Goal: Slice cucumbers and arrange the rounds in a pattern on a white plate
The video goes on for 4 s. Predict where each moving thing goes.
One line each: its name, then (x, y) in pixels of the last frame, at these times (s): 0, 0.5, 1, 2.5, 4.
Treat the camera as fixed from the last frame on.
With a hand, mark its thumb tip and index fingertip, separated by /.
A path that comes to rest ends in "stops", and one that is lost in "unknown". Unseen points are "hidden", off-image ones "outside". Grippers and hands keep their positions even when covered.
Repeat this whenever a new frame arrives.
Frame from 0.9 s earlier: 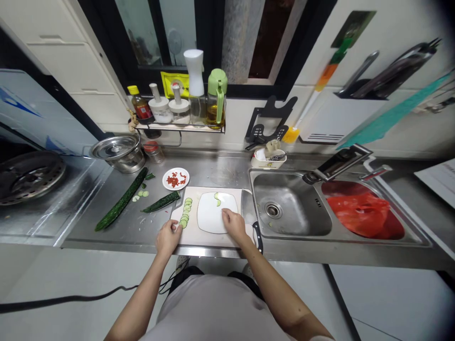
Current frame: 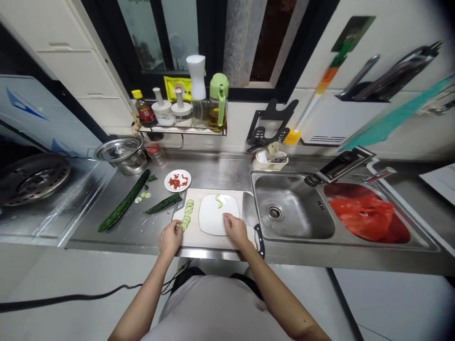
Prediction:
thin cucumber slice: (183, 226) (185, 223) (207, 211) (218, 206) (219, 197)
left hand: (180, 227)/(181, 224) (184, 222)/(184, 219) (205, 209)/(203, 205) (218, 207)/(215, 204) (217, 199)/(216, 199)
right hand: (226, 217)/(223, 215) (210, 219)/(207, 215) (211, 208)/(210, 210) (222, 206)/(224, 208) (222, 198)/(223, 197)

